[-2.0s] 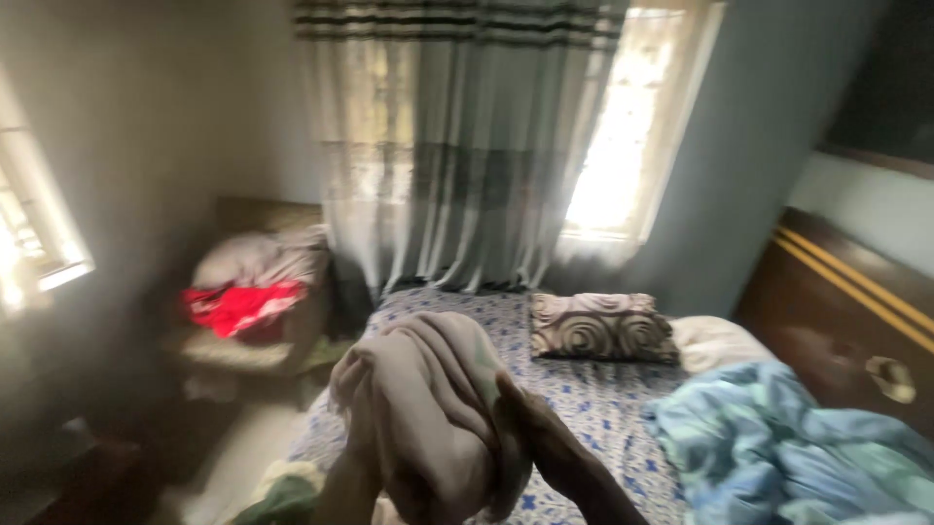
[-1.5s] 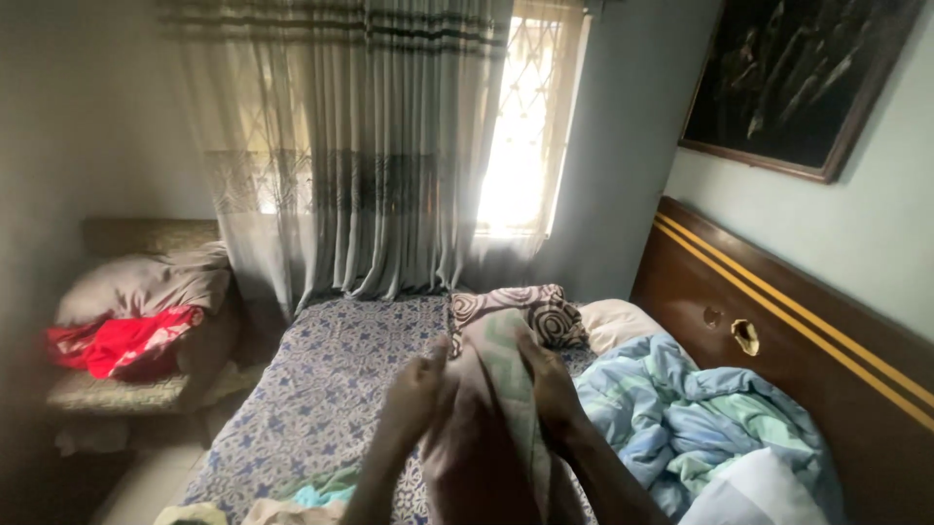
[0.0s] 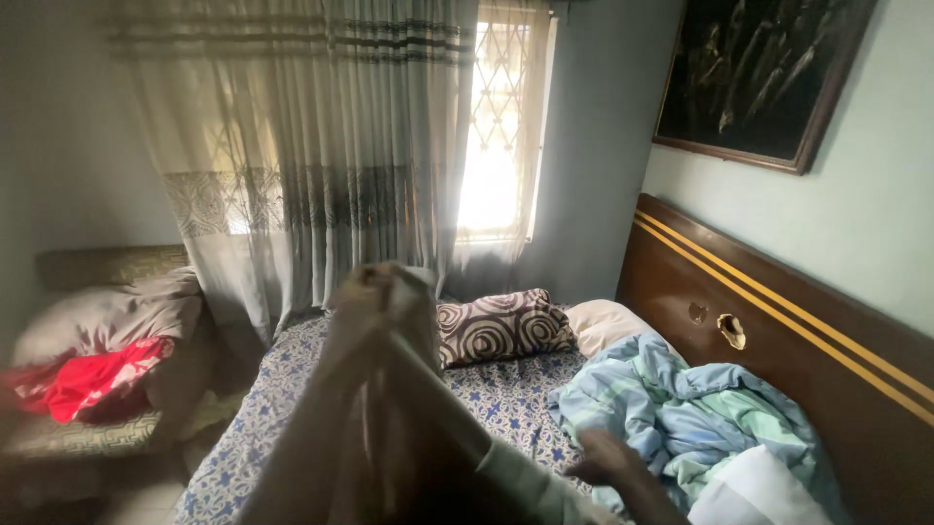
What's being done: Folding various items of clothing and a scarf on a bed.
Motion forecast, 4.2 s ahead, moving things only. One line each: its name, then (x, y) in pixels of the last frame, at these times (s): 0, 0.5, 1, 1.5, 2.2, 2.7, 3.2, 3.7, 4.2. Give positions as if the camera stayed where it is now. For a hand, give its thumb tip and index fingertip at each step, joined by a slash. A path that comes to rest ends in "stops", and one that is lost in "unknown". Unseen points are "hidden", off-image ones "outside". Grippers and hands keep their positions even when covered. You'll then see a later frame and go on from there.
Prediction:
pink scarf with green patterned border: (423, 423) (459, 406) (446, 379) (436, 339) (409, 351) (390, 381) (391, 391) (373, 382) (374, 411)
left hand: (364, 270)/(367, 279) (436, 349)/(436, 322) (345, 279)/(355, 284) (371, 246)/(382, 250) (359, 242)/(370, 246) (312, 247)/(327, 250) (294, 270)/(311, 273) (311, 238)/(332, 242) (289, 248)/(311, 251)
right hand: (551, 390)/(542, 375) (496, 339)/(486, 329) (512, 331)/(520, 321) (579, 265)/(570, 275) (561, 287)/(547, 288) (526, 318)/(512, 313) (542, 295)/(508, 286) (590, 255)/(518, 247) (556, 289)/(491, 298)

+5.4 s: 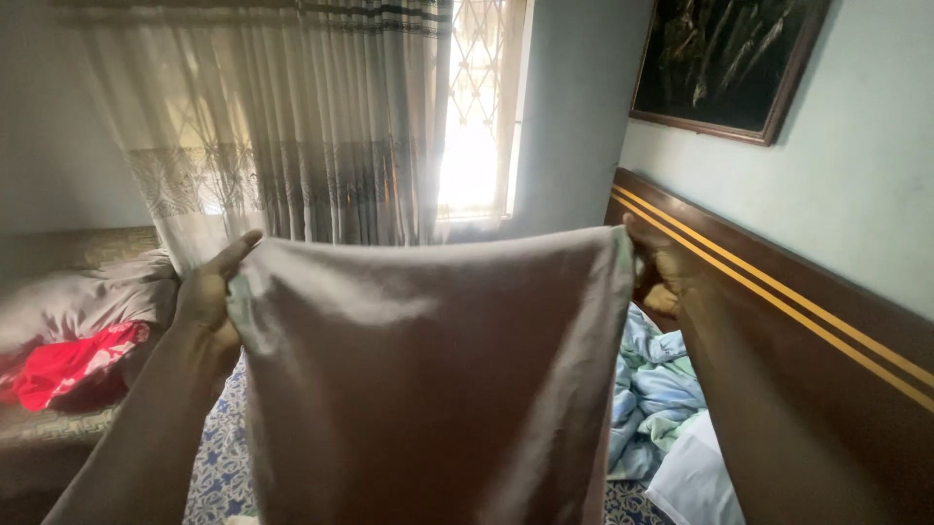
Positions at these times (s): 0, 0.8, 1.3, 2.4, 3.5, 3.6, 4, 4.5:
pink scarf with green patterned border: (430, 379) (459, 374) (464, 381) (476, 417) (528, 377) (534, 368) (475, 362) (495, 381)
left hand: (225, 242)/(231, 234) (274, 259)/(286, 256) (311, 251)/(323, 263) (303, 309)/(311, 293) (324, 356)/(344, 342) (321, 339)/(335, 324) (270, 287)/(277, 260) (305, 311)/(309, 276)
right hand: (640, 227)/(617, 249) (609, 247)/(596, 260) (612, 233)/(594, 236) (623, 267)/(622, 276) (651, 192)/(650, 173) (650, 200)/(653, 172) (648, 207)/(655, 170) (649, 243)/(635, 212)

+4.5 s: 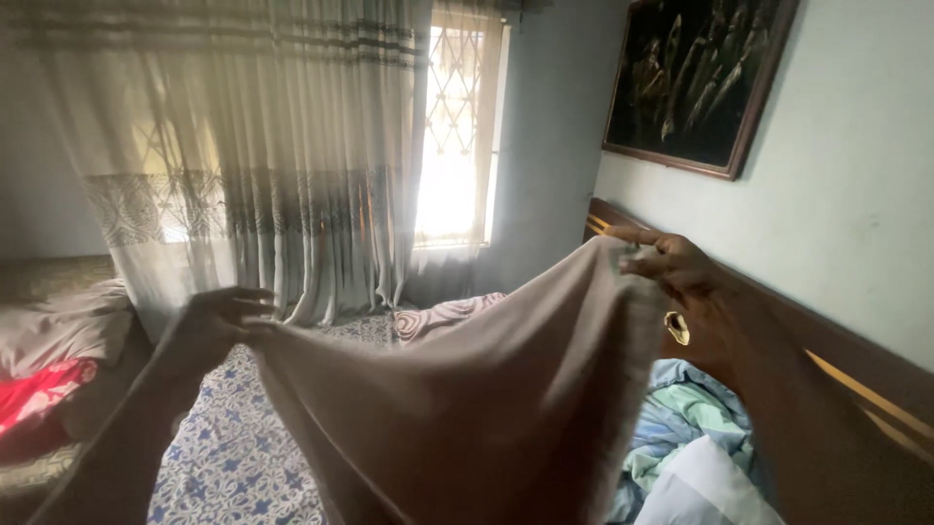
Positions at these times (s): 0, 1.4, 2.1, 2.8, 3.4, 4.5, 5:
pink scarf with green patterned border: (474, 408) (465, 402) (450, 400) (436, 398) (436, 409) (445, 409) (451, 412)
left hand: (277, 341)/(282, 304) (243, 363)/(249, 329) (259, 351)/(258, 336) (223, 314)/(228, 317) (202, 343)/(202, 331) (445, 318)/(438, 322) (433, 314)/(441, 307)
right hand: (622, 268)/(608, 237) (642, 229)/(633, 215) (645, 252)/(635, 230) (609, 263)/(625, 271) (618, 263)/(629, 277) (454, 307)/(446, 315) (470, 340)/(454, 329)

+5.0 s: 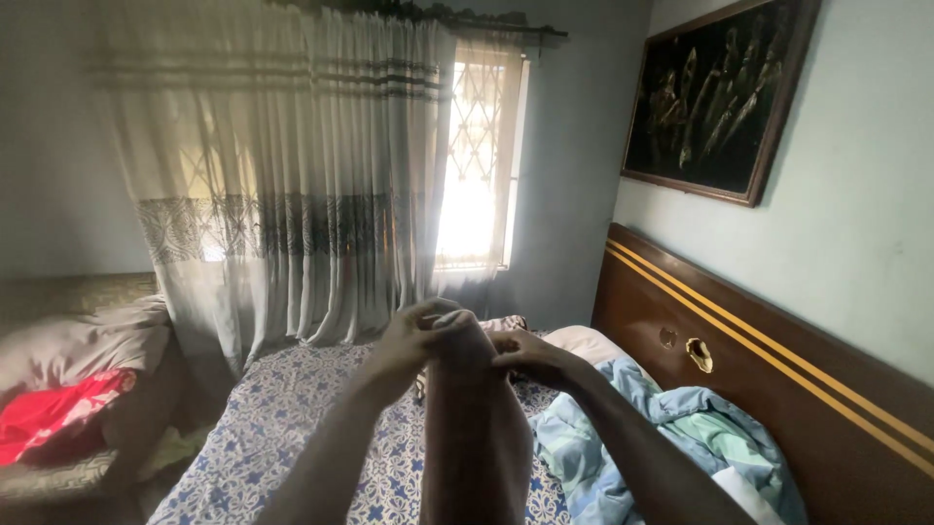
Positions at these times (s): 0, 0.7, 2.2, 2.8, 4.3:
pink scarf with green patterned border: (474, 423) (450, 406) (453, 351) (422, 364) outside
left hand: (458, 323)/(465, 317) (381, 282)/(394, 292) (357, 281)/(374, 264) (375, 281)/(361, 276) outside
right hand: (491, 351)/(474, 341) (518, 376)/(497, 353) (552, 275)/(541, 268) (478, 261)/(478, 270) outside

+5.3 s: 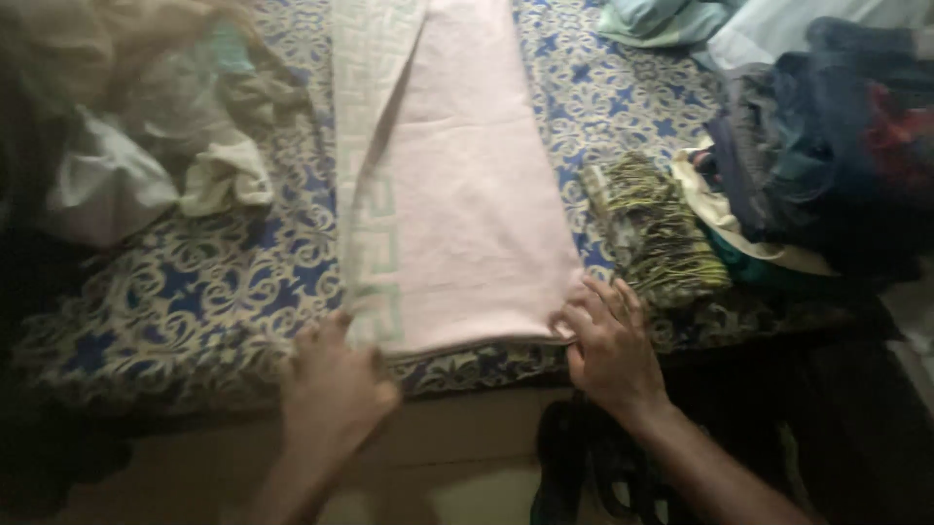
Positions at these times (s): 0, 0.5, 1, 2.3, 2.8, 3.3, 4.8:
pink scarf with green patterned border: (452, 182) (452, 170) (454, 122) (450, 55) (446, 36) (443, 34) (458, 44)
left hand: (385, 372)/(378, 362) (432, 371)/(443, 313) (410, 270)/(403, 265) (458, 53)/(460, 28) outside outside (438, 40)/(423, 11)
right hand: (574, 338)/(556, 318) (563, 325)/(527, 303) (551, 266)/(548, 258) (467, 59)/(469, 36) outside outside (493, 56)/(514, 24)

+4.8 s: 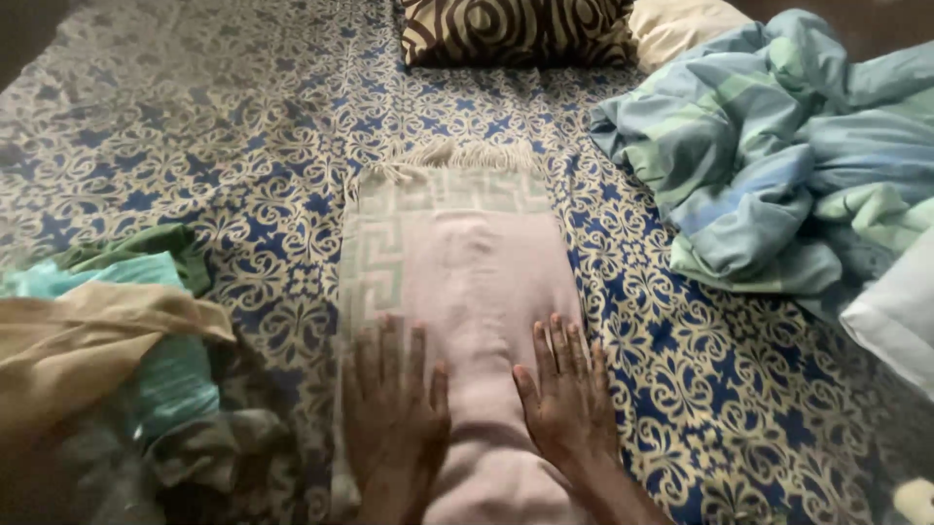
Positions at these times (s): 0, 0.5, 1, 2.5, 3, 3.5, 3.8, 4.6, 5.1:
pink scarf with green patterned border: (470, 365) (468, 427) outside outside outside outside outside (477, 492) (490, 471)
left hand: (440, 374)/(417, 329) outside/(480, 499) outside outside outside outside outside outside outside
right hand: (520, 370)/(546, 321) outside/(506, 481) outside outside outside outside outside outside outside

